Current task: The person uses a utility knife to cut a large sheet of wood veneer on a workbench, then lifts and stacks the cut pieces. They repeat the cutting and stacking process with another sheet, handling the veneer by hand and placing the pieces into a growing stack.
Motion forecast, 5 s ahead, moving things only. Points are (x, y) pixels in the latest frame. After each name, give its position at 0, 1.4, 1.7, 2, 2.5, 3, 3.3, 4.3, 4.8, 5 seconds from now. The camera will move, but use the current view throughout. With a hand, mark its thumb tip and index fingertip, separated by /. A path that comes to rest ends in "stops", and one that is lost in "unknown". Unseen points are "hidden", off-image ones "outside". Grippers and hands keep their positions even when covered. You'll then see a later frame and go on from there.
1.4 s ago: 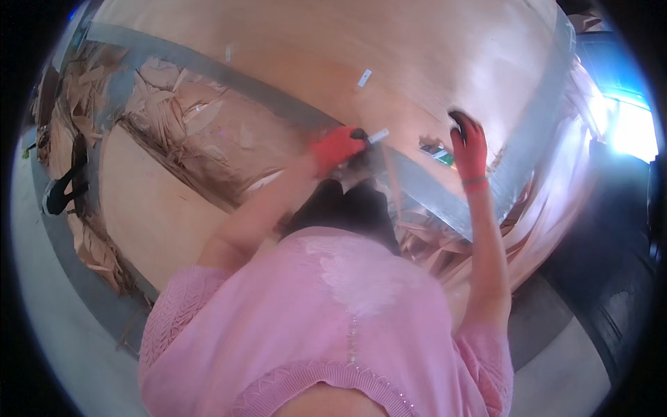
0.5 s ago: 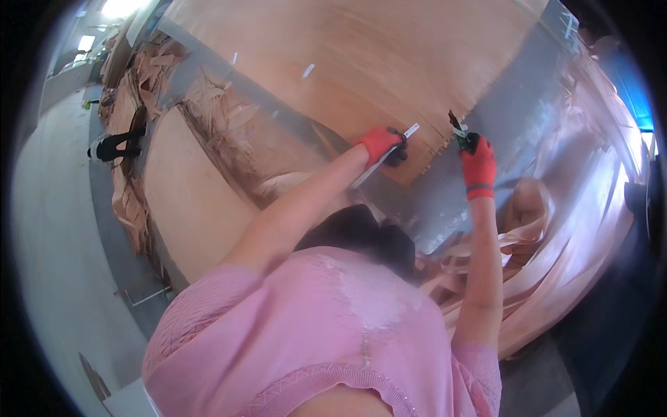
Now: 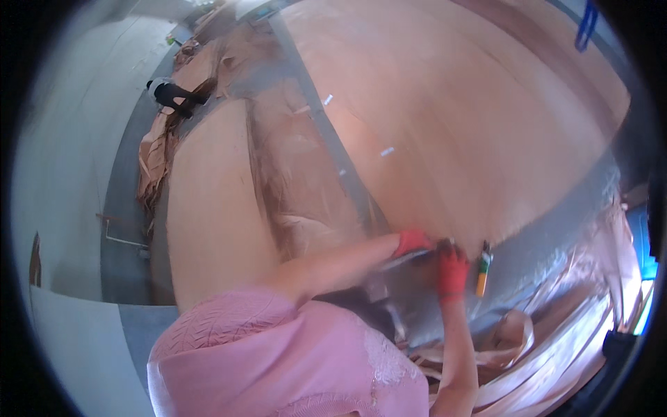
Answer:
long white tape strip: (409, 256) (417, 229) (418, 211) (407, 213) (401, 209) (438, 248) (431, 256) (430, 219) (406, 184) (385, 187)
left hand: (435, 250)/(433, 252) (425, 232)/(422, 234) (430, 206)/(428, 211) (420, 206)/(422, 215) (408, 209)/(408, 213) (457, 241)/(453, 244) (446, 249)/(442, 249) (426, 223)/(423, 227) (400, 188)/(398, 188) (395, 180)/(395, 182)
right hand: (443, 263)/(442, 245) (461, 274)/(458, 253) (442, 222)/(439, 204) (435, 225)/(432, 209) (465, 235)/(464, 219) (479, 251)/(477, 233) (464, 255)/(459, 240) (461, 230)/(449, 214) (461, 230)/(449, 215) (457, 221)/(446, 206)

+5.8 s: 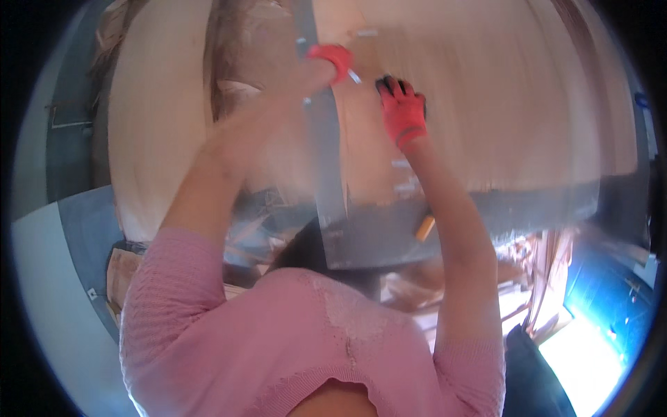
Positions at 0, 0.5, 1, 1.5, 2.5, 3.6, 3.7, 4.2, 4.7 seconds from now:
green and orange utility knife: (428, 222) (428, 222) (428, 222) (428, 222) (428, 222) (472, 217) (473, 215) (477, 222) (477, 222)
long white tape strip: (349, 73) (331, 77) (331, 8) (332, 16) (415, 241) (469, 231) (479, 226) (463, 220) (467, 221)
long thin bamboo stick: hidden (566, 113) (566, 113) (566, 113) (566, 113) (566, 113) (566, 113) (566, 113) (562, 88)
left hand: (338, 75)/(334, 70) (337, 68)/(337, 72) (336, 15)/(335, 20) (342, 27)/(347, 23) (405, 230)/(405, 229) (460, 228)/(460, 225) (472, 224)/(470, 221) (441, 212)/(432, 214) (339, 197)/(300, 204)
right hand: (387, 100)/(382, 84) (447, 172)/(446, 156) (397, 42)/(387, 23) (356, 25)/(351, 7) (499, 219)/(498, 205) (470, 221)/(476, 196) (475, 220)/(481, 195) (474, 222)/(468, 209) (554, 189)/(567, 180)

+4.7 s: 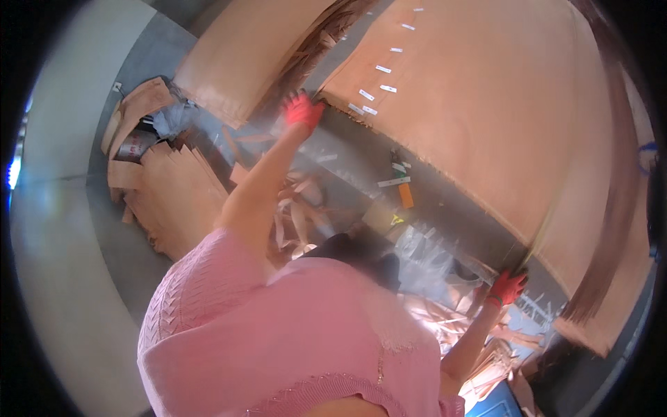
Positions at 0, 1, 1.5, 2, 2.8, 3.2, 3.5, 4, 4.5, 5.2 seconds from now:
large wood veneer sheet: (485, 99) (485, 99) (491, 77) (487, 68) (513, 73) (531, 79) (542, 99) (553, 123) (562, 96) (562, 96)
long thin bamboo stick: (567, 172) (553, 143) (549, 137) (540, 124) (488, 176) (472, 179) (460, 182) (442, 186) (442, 196) (433, 187)
left hand: (323, 104)/(300, 90) (357, 117)/(340, 109) (371, 112)/(374, 117) (364, 107)/(372, 105) (443, 73)/(441, 76) (518, 152)/(517, 139) (519, 187)/(524, 171) (506, 208)/(506, 200) (391, 114)/(390, 96) (312, 219)/(307, 213)
right hand: (509, 268)/(529, 269) (504, 240)/(503, 237) (493, 229)/(495, 222) (493, 219)/(491, 214) (464, 222)/(452, 221) (454, 217)/(440, 219) (445, 213)/(435, 212) (432, 212)/(424, 211) (435, 209)/(423, 208) (429, 209)/(422, 205)

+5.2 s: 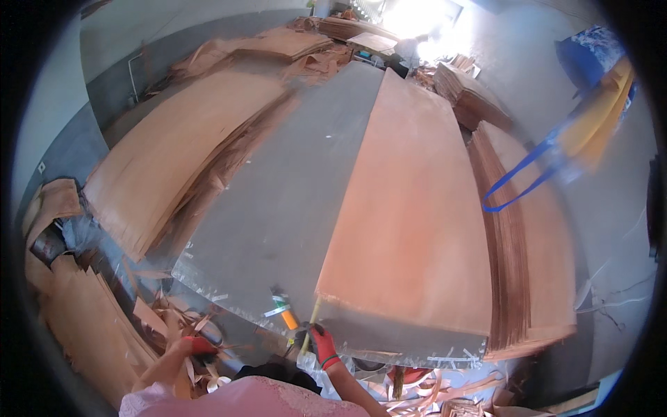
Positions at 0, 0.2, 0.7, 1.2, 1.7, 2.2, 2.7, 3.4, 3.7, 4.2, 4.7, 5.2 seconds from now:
large wood veneer sheet: (409, 198) (409, 198) (409, 198) (409, 198) (427, 225) (456, 264) (498, 265) (546, 278) (556, 279) (575, 289) stops
long thin bamboo stick: (316, 308) (308, 299) (307, 299) (311, 306) (350, 313) (391, 318) (492, 315) (569, 331) (577, 341) (580, 349) (590, 345) hidden
left hand: (218, 352)/(212, 346) (277, 342)/(284, 340) (297, 333)/(303, 336) (304, 336)/(310, 340) (330, 344)/(333, 347) (378, 360)/(382, 358) (449, 368)/(447, 371) (491, 352)/(491, 350) (473, 337)/(483, 328) (516, 328)/(514, 320) (529, 327)/(530, 325) (537, 331)/(537, 330)
right hand: (317, 326)/(311, 325) (301, 323)/(299, 323) (379, 312)/(391, 299) (373, 306)/(385, 296) (327, 285)/(357, 275) (408, 280)/(405, 275) (509, 289)/(507, 286) (570, 317)/(568, 315) (580, 326)/(579, 322) (583, 335)/(583, 329) (591, 331)/(591, 326) (582, 333)/(584, 327)

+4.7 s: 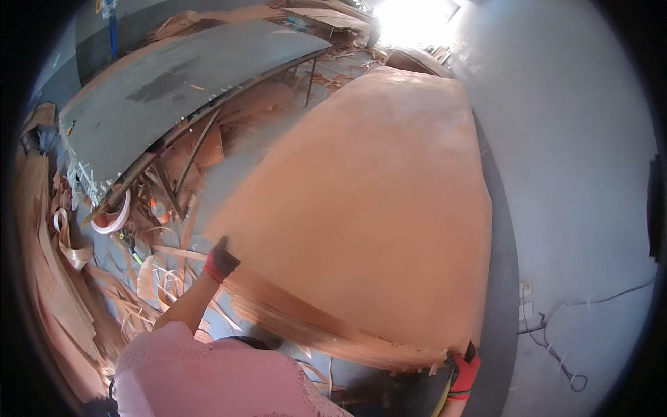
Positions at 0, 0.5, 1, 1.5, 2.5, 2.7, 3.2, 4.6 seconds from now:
large wood veneer sheet: (370, 208) (392, 226) (396, 237) (386, 230) (386, 229) (385, 229) (385, 229) (386, 237)
left hand: (224, 238)/(236, 240) (247, 260)/(257, 262) (255, 289)/(260, 284) (257, 268)/(261, 267) (263, 265)/(265, 265) (263, 265)/(263, 265) (261, 263)/(261, 265) (267, 264)/(268, 267)
right hand: (454, 354)/(461, 339) (454, 353)/(464, 340) (446, 367)/(455, 357) (443, 349)/(455, 335) (447, 341)/(459, 329) stops

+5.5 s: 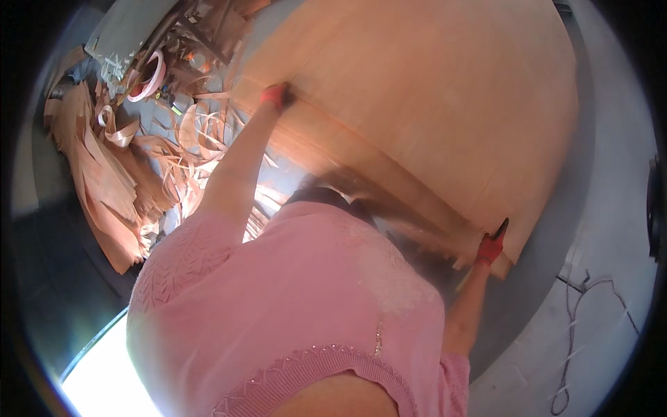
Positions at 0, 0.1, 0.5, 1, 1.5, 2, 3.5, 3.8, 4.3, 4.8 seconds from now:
large wood veneer sheet: (438, 89) (438, 88) (441, 93) (446, 90) (474, 66) (467, 65) (456, 94) (475, 112) (477, 118) (469, 121)
long thin bamboo stick: (465, 279) (464, 279) (462, 278) (466, 257) (478, 270) (505, 284) (488, 94) (483, 118) stops
right hand: (490, 230)/(507, 219) (489, 228)/(506, 218) (491, 230)/(508, 218) (478, 241)/(495, 242) (455, 280)/(460, 282) (475, 298)/(477, 301) (446, 203)/(456, 201) (491, 241)/(492, 255) (493, 224)/(499, 249) (495, 226)/(498, 249)

